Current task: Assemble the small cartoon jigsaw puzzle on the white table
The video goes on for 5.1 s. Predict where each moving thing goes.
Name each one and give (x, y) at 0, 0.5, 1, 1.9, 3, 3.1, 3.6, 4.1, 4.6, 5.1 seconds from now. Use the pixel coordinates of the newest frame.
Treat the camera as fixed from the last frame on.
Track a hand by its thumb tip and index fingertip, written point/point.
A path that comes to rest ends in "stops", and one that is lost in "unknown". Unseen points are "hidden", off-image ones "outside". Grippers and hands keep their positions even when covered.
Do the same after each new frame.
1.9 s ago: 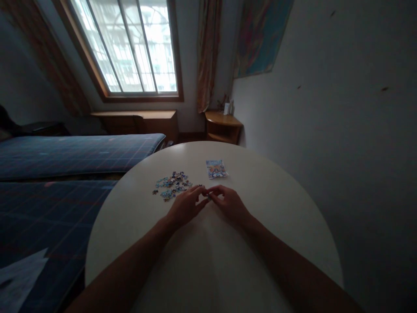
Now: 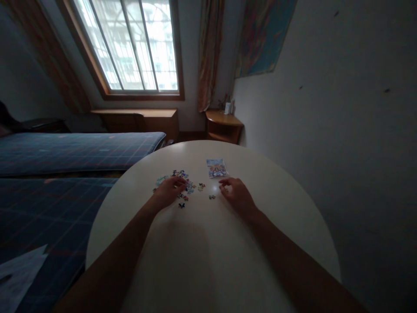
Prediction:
light blue jigsaw piece: hidden (205, 191) (218, 189) (218, 191) (218, 191) (218, 191) hidden hidden hidden hidden
left hand: (185, 186)/(186, 185) (202, 194)/(202, 197) (167, 190)/(167, 191) (161, 194)/(162, 192) (169, 182)/(172, 181) (175, 183)/(177, 183) (197, 195)/(195, 194) (196, 192)/(196, 193) (200, 194)/(200, 198) (204, 198)/(203, 202)
right hand: (222, 188)/(219, 184) (208, 194)/(203, 190) (222, 188)/(216, 186) (226, 189)/(220, 187) (226, 189)/(220, 186) (223, 189)/(218, 185) (201, 205)/(198, 193) (204, 200)/(202, 193) (206, 198)/(203, 191) (207, 197)/(198, 189)

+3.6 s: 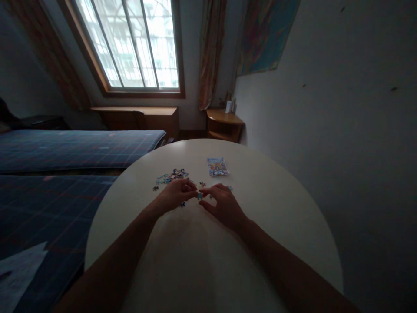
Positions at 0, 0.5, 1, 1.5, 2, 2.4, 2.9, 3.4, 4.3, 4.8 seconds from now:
turquoise jigsaw piece: (200, 195) (203, 195) (205, 193) (205, 193) (213, 190) (211, 192) (208, 192) (210, 189) stops
left hand: (198, 194)/(195, 193) (196, 190)/(196, 191) (201, 193)/(201, 197) (204, 196)/(203, 200) (207, 208)/(212, 198) (208, 210)/(212, 200) (208, 210)/(212, 198) (188, 192)/(191, 190) (165, 193)/(163, 196) (168, 194)/(167, 193)
right hand: (201, 203)/(198, 192) (204, 199)/(202, 192) (206, 197)/(203, 190) (207, 196)/(199, 187) (215, 191)/(208, 185) (214, 192)/(207, 187) (212, 194)/(206, 191) (212, 190)/(209, 186) (208, 199)/(205, 198) (209, 199)/(205, 198)

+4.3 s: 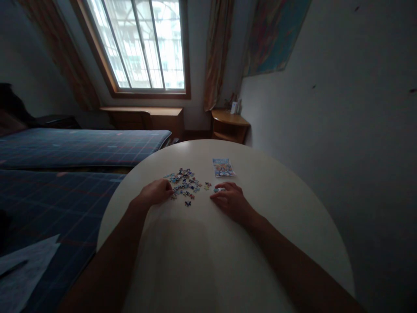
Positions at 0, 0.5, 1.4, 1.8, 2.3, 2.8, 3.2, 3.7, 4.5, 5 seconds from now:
light blue jigsaw piece: hidden hidden (212, 196) (227, 195) stops
light blue jigsaw piece: hidden hidden hidden hidden hidden hidden hidden (218, 197) (228, 203) (228, 205)
left hand: (171, 193)/(169, 195) (175, 194)/(173, 193) (209, 198)/(208, 199) (163, 175)/(161, 175) (164, 182)/(163, 181) (163, 182)/(165, 180) (188, 182)/(189, 181) (215, 197)/(213, 196) (166, 176)/(165, 177) (168, 173)/(169, 172)
right hand: (214, 199)/(211, 198) (215, 200)/(211, 199) (213, 199)/(211, 195) (228, 195)/(226, 193) (228, 199)/(227, 197) (228, 199)/(227, 197) (225, 194)/(223, 190) (219, 202)/(214, 195) (235, 206)/(221, 201) (233, 205)/(222, 199)

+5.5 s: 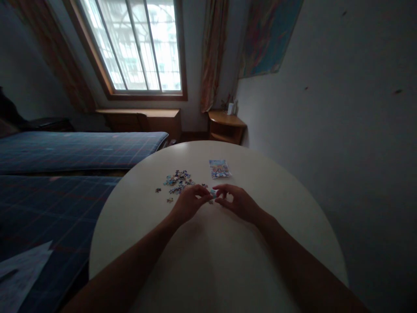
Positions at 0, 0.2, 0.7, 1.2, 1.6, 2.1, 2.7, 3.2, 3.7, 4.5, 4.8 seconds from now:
sky blue jigsaw piece: (214, 194) (215, 198) (235, 196) (238, 205) stops
gray-blue jigsaw piece: hidden hidden hidden hidden hidden hidden hidden hidden (214, 195) (244, 198) hidden
left hand: (211, 196)/(209, 196) (213, 198)/(211, 199) (168, 174)/(169, 171) unknown
right hand: (216, 200)/(213, 191) (216, 202)/(212, 197) (237, 197)/(230, 196) (239, 203)/(236, 203) (239, 204)/(234, 204) (239, 203)/(234, 204) (239, 203)/(234, 203) (227, 199)/(224, 193) (217, 197)/(216, 196) (243, 196)/(241, 197) (242, 197)/(240, 198)

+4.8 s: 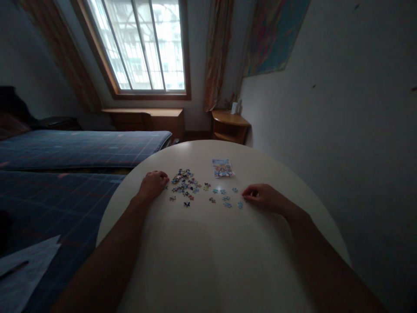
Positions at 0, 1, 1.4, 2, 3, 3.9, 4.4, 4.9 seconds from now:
teal blue jigsaw piece: hidden hidden hidden (221, 203) (230, 211) stops
light blue jigsaw piece: hidden hidden hidden (165, 188) (165, 188) (167, 188) (197, 188) (237, 189)
left hand: (167, 178)/(167, 178) (167, 178)/(168, 179) (166, 176)/(168, 176) (220, 202)/(221, 203) (208, 199)/(212, 200) (165, 188)/(166, 188) (211, 191)/(211, 193) (231, 195)/(230, 192)
right hand: (245, 197)/(243, 198) (243, 196)/(242, 196) (243, 197)/(242, 196) (223, 204)/(223, 203) (231, 213)/(227, 211) (246, 205)/(243, 198) (242, 198)/(240, 195) (239, 191)/(236, 191)

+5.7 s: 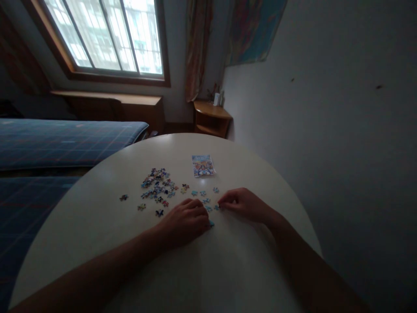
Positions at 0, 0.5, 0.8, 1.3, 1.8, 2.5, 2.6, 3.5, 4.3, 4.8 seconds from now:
teal blue jigsaw piece: (211, 223) (210, 219) (210, 218) (211, 221) (212, 223) (212, 224) (212, 223) (212, 222) (211, 223) (223, 229)
light blue jigsaw piece: (217, 207) (214, 209) (212, 214) (211, 217) (212, 218) (212, 219) (212, 218) (212, 217) (211, 218) (223, 224)
left hand: (210, 225)/(206, 225) (205, 228)/(207, 227) (204, 219)/(206, 219) (203, 223)/(209, 224) (203, 229)/(211, 226) (202, 230)/(211, 225) (202, 230)/(211, 226) (202, 230)/(211, 227) (200, 223)/(206, 223) (200, 216)/(207, 216)
right hand: (220, 206)/(218, 205) (218, 209)/(212, 208) (217, 214)/(211, 215) (218, 221)/(215, 222) (219, 221)/(216, 223) (217, 227)/(215, 222) (216, 229)/(216, 222) (218, 218)/(214, 215) (218, 222)/(212, 216) (226, 228)/(224, 226)

